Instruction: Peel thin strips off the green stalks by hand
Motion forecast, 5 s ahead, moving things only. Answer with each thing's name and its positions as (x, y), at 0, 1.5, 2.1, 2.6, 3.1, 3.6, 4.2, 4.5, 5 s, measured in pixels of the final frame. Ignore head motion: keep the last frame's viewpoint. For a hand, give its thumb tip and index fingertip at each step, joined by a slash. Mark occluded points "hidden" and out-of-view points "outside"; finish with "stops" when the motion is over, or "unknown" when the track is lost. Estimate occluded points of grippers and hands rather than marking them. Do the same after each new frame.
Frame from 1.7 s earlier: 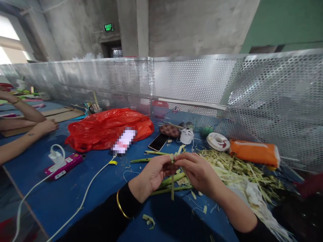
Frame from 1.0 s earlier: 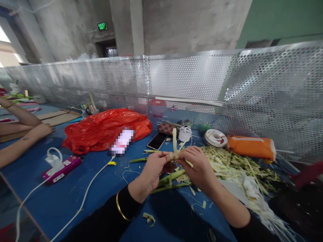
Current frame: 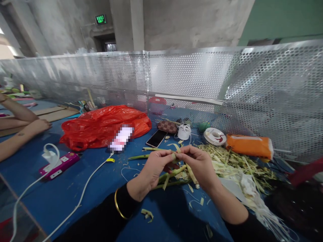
thin pale green stalk strip: (175, 157) (174, 153) (175, 154) (174, 152) (177, 158) (186, 168) (188, 172) (184, 168) (175, 155)
left hand: (179, 155)/(179, 157) (177, 155)/(177, 155) (179, 159)/(179, 159) (174, 154)/(171, 152) (181, 163)/(181, 166) (185, 180)/(190, 181) (192, 183)/(190, 185) (192, 169)/(187, 180) (175, 151)/(175, 155)
right hand: (178, 154)/(179, 156) (187, 157)/(180, 155) (195, 143)/(193, 142) (189, 162)/(191, 168) (181, 154)/(179, 152) (183, 151)/(186, 157) (186, 144)/(188, 149) (184, 145)/(186, 150) (180, 155)/(181, 161)

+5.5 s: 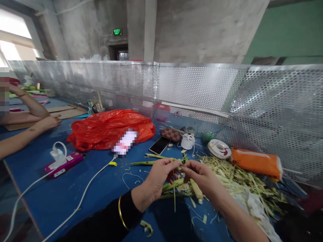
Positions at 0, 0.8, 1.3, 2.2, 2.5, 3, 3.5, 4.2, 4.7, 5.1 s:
left hand: (183, 162)/(180, 167) (186, 169)/(181, 171) (190, 173)/(184, 177) (182, 162)/(179, 164) (180, 160)/(179, 161) (179, 158)/(177, 160) (187, 164)/(187, 172) (186, 169)/(182, 174) (183, 165)/(181, 169) (187, 171)/(183, 175)
right hand: (181, 166)/(184, 173) (186, 161)/(186, 172) (187, 159)/(187, 164) (174, 176)/(181, 186) (173, 181)/(181, 193) (175, 188)/(182, 197) (184, 164)/(184, 166) (185, 160)/(185, 167) (183, 169)/(186, 176) (189, 163)/(187, 165)

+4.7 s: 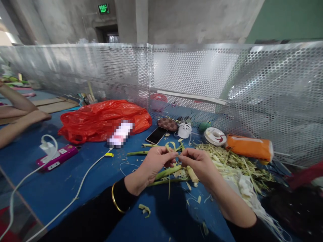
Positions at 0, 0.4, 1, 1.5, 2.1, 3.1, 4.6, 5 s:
thin pale green stalk strip: (175, 152) (175, 154) (181, 161) (180, 163) (177, 156) (174, 151) stops
left hand: (178, 153)/(176, 157) (182, 159)/(178, 162) (185, 171)/(182, 177) (184, 176)/(183, 181) (177, 152)/(183, 159) (179, 151)/(177, 149) (178, 154)/(175, 156) (172, 144)/(174, 152)
right hand: (178, 157)/(181, 163) (184, 150)/(182, 152) (177, 157)/(180, 161) (178, 156)/(179, 160) (182, 149)/(182, 160) (175, 155)/(176, 163) (181, 155)/(184, 162) (180, 153)/(182, 161)

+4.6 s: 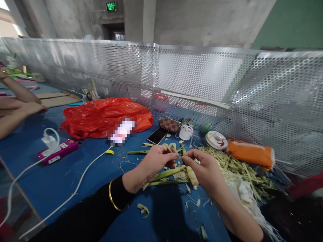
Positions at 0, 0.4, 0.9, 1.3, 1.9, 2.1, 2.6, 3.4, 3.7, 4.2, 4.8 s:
thin pale green stalk strip: (176, 152) (175, 152) (176, 153) (179, 156) (178, 157) (182, 161) (182, 165) (167, 150) (171, 152) (178, 155) (172, 153)
left hand: (180, 155)/(177, 157) (175, 145)/(176, 153) (179, 153)/(176, 154) (185, 160)/(180, 165) (183, 156)/(182, 163) (186, 164)/(184, 170) (187, 170)/(184, 178) (170, 145)/(171, 150) (173, 148)/(171, 150) (184, 164)/(182, 167) (175, 150)/(174, 151)
right hand: (183, 156)/(185, 163) (182, 154)/(183, 162) (180, 155)/(181, 163) (182, 152)/(183, 156) (193, 146)/(190, 147) (184, 151)/(181, 158) (181, 153)/(179, 157) (182, 158)/(185, 167) (180, 161)/(183, 169) (179, 153)/(180, 158) (175, 160)/(177, 169)

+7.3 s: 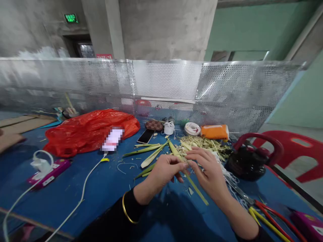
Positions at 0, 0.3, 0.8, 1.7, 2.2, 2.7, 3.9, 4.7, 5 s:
thin pale green stalk strip: (185, 163) (188, 186) (188, 189) (183, 176) (173, 169) (176, 170) (177, 168) (176, 169) (179, 169)
left hand: (190, 164)/(188, 171) (188, 185)/(193, 191) (190, 184)/(191, 193) (187, 178)/(187, 185) (179, 163)/(180, 165) (185, 167)/(181, 169) (177, 163)/(178, 166) (178, 164)/(181, 165) (181, 164)/(182, 168)
right hand: (190, 161)/(186, 160) (181, 170)/(180, 176) (182, 170)/(184, 177) (188, 171)/(187, 174) (180, 185)/(173, 185) (174, 186)/(168, 187) (182, 178)/(180, 175) (184, 175)/(176, 169) (186, 171)/(181, 172)

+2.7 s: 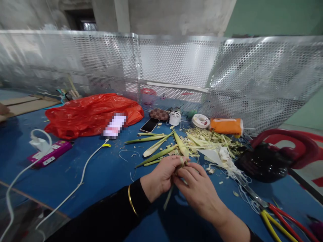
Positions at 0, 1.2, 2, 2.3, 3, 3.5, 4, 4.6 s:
thin pale green stalk strip: (181, 162) (182, 160) (181, 160) (184, 161) (192, 167) (187, 161) (189, 162) (190, 164)
left hand: (192, 159)/(187, 162) (183, 154)/(183, 158) (184, 155)/(186, 157) (187, 156)/(188, 160) (200, 167)/(197, 172) (192, 159)/(190, 164) (194, 163)/(191, 167) (193, 163)/(192, 167)
right hand: (178, 178)/(171, 178) (187, 171)/(185, 168) (190, 168)/(182, 161) (192, 164)/(187, 165) (195, 161)/(196, 167) (202, 159)/(196, 155) (202, 159)/(204, 165) (212, 152)/(203, 150)

